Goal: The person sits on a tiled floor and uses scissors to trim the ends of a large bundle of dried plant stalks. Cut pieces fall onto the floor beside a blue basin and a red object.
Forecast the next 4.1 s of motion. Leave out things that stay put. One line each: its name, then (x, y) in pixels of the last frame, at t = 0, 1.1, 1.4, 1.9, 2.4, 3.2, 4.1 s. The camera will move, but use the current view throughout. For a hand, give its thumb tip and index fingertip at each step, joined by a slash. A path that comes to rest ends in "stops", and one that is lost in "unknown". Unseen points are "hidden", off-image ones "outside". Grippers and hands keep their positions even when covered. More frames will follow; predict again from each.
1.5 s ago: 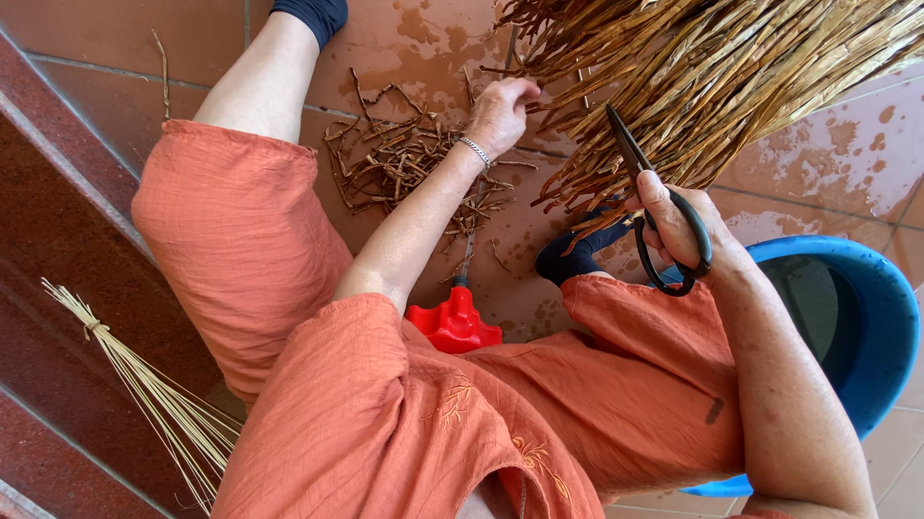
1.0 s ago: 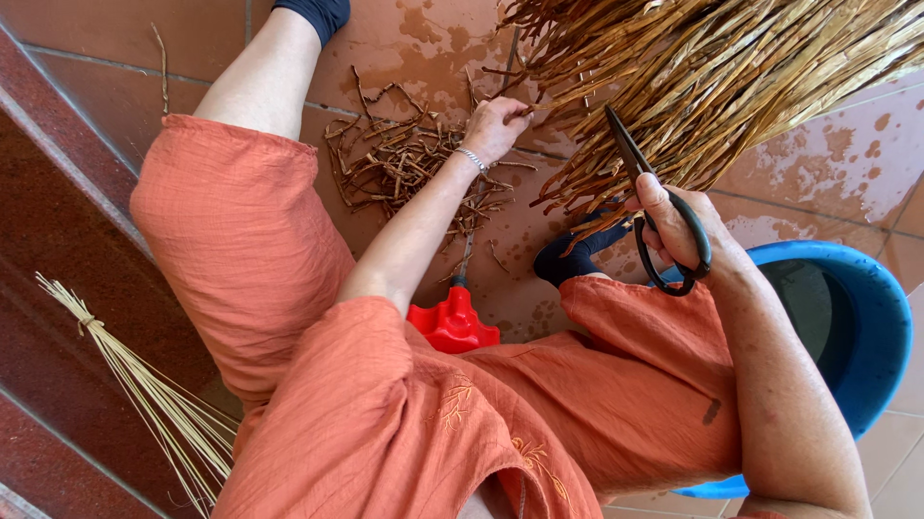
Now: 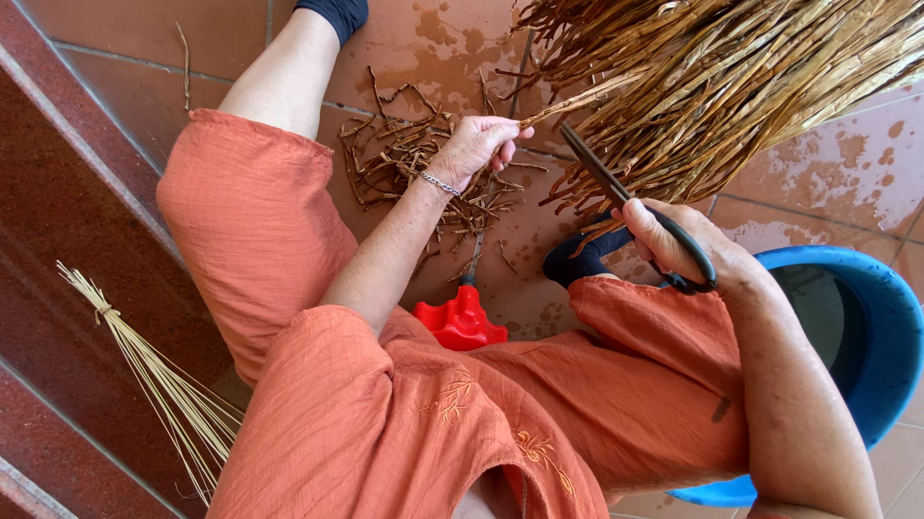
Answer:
black scissors: (630, 208) (616, 166) (648, 183) (656, 195) (661, 172) (658, 189) (662, 165)
left hand: (518, 129)/(527, 139) (514, 167)/(516, 161) (496, 136)/(507, 136) (554, 79)/(559, 68) (590, 115)/(587, 101) (602, 62)/(599, 70) (550, 159)/(551, 159)
right hand: (629, 204)/(619, 224) (615, 164)/(598, 196) (659, 152)/(624, 199) (665, 175)/(635, 214) (673, 164)/(639, 193) (671, 175)/(636, 207) (673, 152)/(634, 185)

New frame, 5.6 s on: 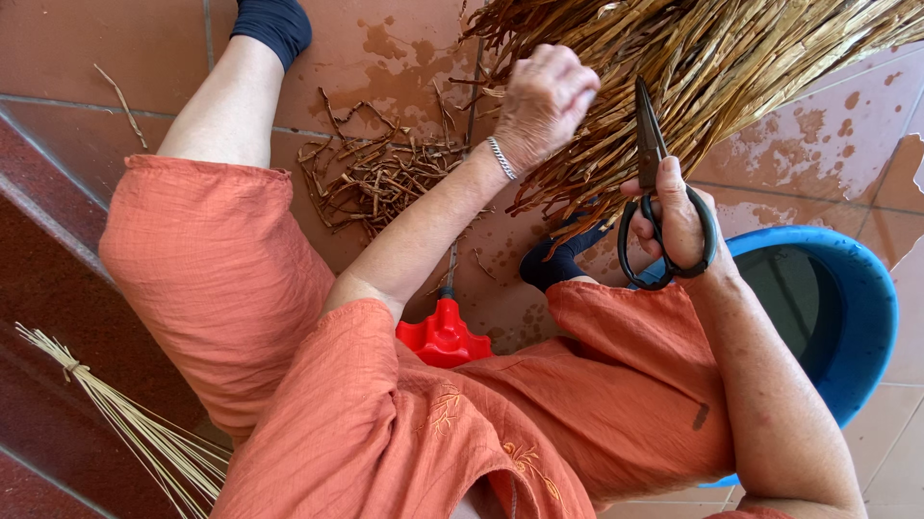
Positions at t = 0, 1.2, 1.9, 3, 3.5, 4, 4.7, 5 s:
black scissors: (654, 179) (631, 169) (607, 147) (633, 161) (603, 162) (617, 163) (621, 167) (612, 153)
left hand: (590, 83)/(588, 84) (596, 83)/(590, 91) (543, 120)/(560, 85) (550, 84)/(551, 76) (554, 93)/(546, 99) (507, 144)/(485, 158) (558, 34)/(556, 41) (554, 59)/(552, 64)
right hand: (673, 157)/(626, 193) (643, 154)/(604, 190) (624, 126)/(585, 167) (655, 144)/(606, 176) (616, 154)/(584, 182) (630, 146)/(594, 182) (635, 151)/(597, 184) (635, 141)/(586, 172)

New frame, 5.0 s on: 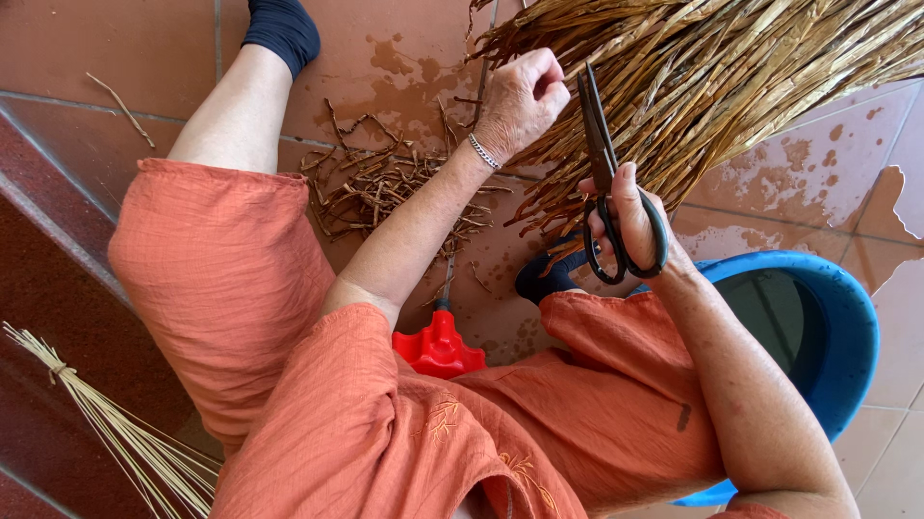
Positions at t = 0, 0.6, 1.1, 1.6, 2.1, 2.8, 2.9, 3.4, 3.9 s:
left hand: (554, 81)/(552, 85) (534, 121)/(528, 130) (537, 88)/(538, 87) (521, 104)/(519, 102) (505, 90)/(525, 83) (555, 85)/(543, 83) (549, 79)/(539, 80) (559, 92)/(548, 95) (541, 92)/(541, 94)
right hand: (631, 163)/(582, 190) (626, 149)/(587, 183) (642, 154)/(596, 193) (635, 159)/(598, 197) (628, 168)/(592, 202) (627, 176)/(590, 201) (627, 176)/(588, 196) (614, 164)/(578, 185) (612, 158)/(586, 187)

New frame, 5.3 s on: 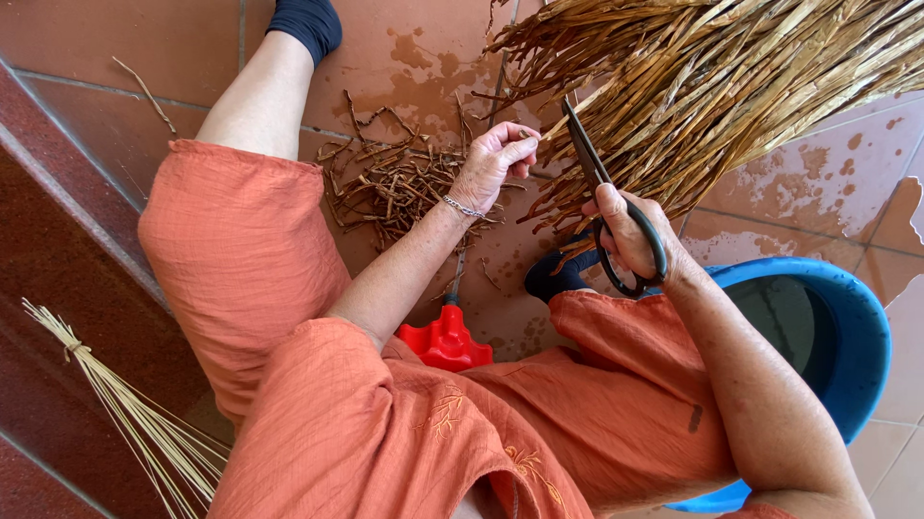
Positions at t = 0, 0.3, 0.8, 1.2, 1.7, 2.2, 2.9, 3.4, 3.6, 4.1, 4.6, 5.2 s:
black scissors: (603, 190) (611, 185) (626, 189) (621, 186) (623, 180) (621, 178) (611, 182) (602, 178) (620, 174) (615, 191) (609, 182) (603, 169)
left hand: (532, 139)/(535, 139) (521, 160)/(526, 155) (553, 94)/(551, 77) (550, 104)/(544, 101) (540, 89)/(547, 82) (553, 70)/(543, 53) (549, 106)/(542, 107) (553, 127)/(548, 130) (533, 161)/(518, 153) (545, 74)/(544, 48) (527, 93)/(529, 90) (533, 110)/(535, 98)
right hand: (604, 186)/(590, 216) (615, 177)/(594, 206) (648, 165)/(601, 205) (639, 177)/(601, 203) (639, 176)/(603, 197) (639, 177)/(601, 197) (629, 182)/(597, 201) (606, 180)/(592, 205) (623, 176)/(604, 198) (612, 190)/(603, 215) (620, 187)/(595, 202) (619, 165)/(586, 190)

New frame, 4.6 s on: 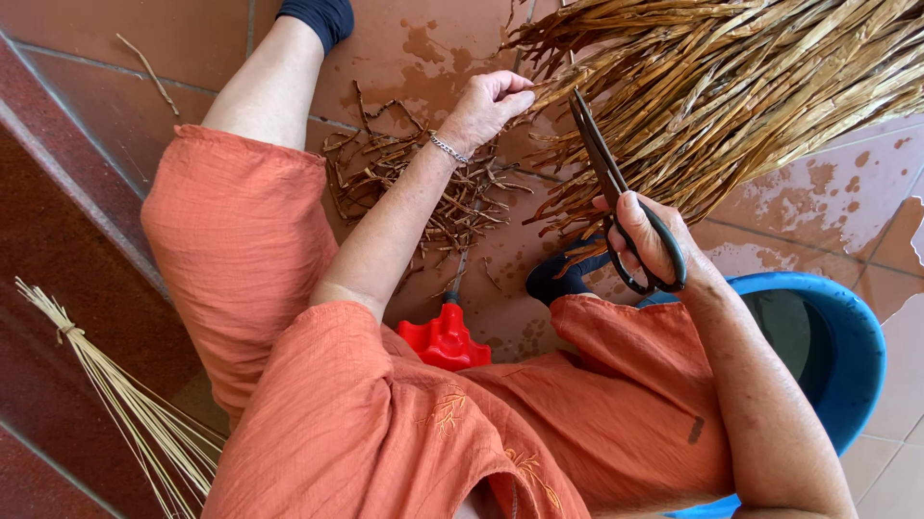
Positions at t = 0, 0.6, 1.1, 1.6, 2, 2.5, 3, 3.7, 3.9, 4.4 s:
black scissors: (615, 187) (611, 174) (636, 169) (630, 179) (604, 190) (625, 184) (628, 197) (611, 183) (616, 179) (615, 177)
left hand: (538, 92)/(539, 89) (543, 110)/(546, 98) (483, 126)/(476, 146) (536, 114)/(540, 100) (517, 136)/(514, 134) (485, 174)/(499, 155) (552, 99)/(551, 86) (531, 100)/(533, 94) (528, 91)/(531, 89) (536, 116)/(539, 125)
right hand: (627, 193)/(600, 206) (627, 171)/(592, 194) (646, 164)/(609, 191) (638, 183)/(610, 201) (609, 189)/(596, 211) (623, 173)/(609, 206) (623, 195)/(617, 223) (620, 185)/(600, 209) (631, 176)/(599, 201) (633, 160)/(591, 196)

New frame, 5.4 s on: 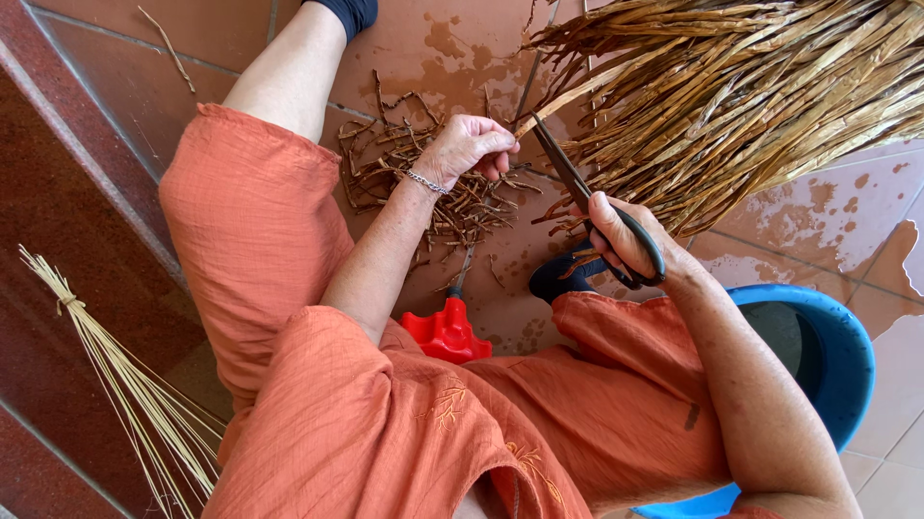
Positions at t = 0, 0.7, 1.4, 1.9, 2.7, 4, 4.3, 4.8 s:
black scissors: (589, 202) (632, 200) (597, 194) (586, 202) (628, 184) (601, 177) (618, 166) (653, 185)
dried plant stalk: hidden (565, 101) (573, 75) (581, 76) (589, 96) (596, 93) hidden hidden
left hand: (510, 138)/(513, 150) (512, 132)/(524, 115) (523, 89)/(517, 93) (524, 90)/(517, 111) (536, 127)/(539, 146) (540, 134)/(537, 156) (526, 173)/(521, 160) (589, 51)/(593, 12)
right hand: (596, 195)/(578, 217) (639, 182)/(612, 217) (612, 196)/(582, 208) (593, 198)/(581, 225) (644, 178)/(611, 199) (618, 169)/(588, 199) (629, 154)/(596, 190) (680, 163)/(624, 197)

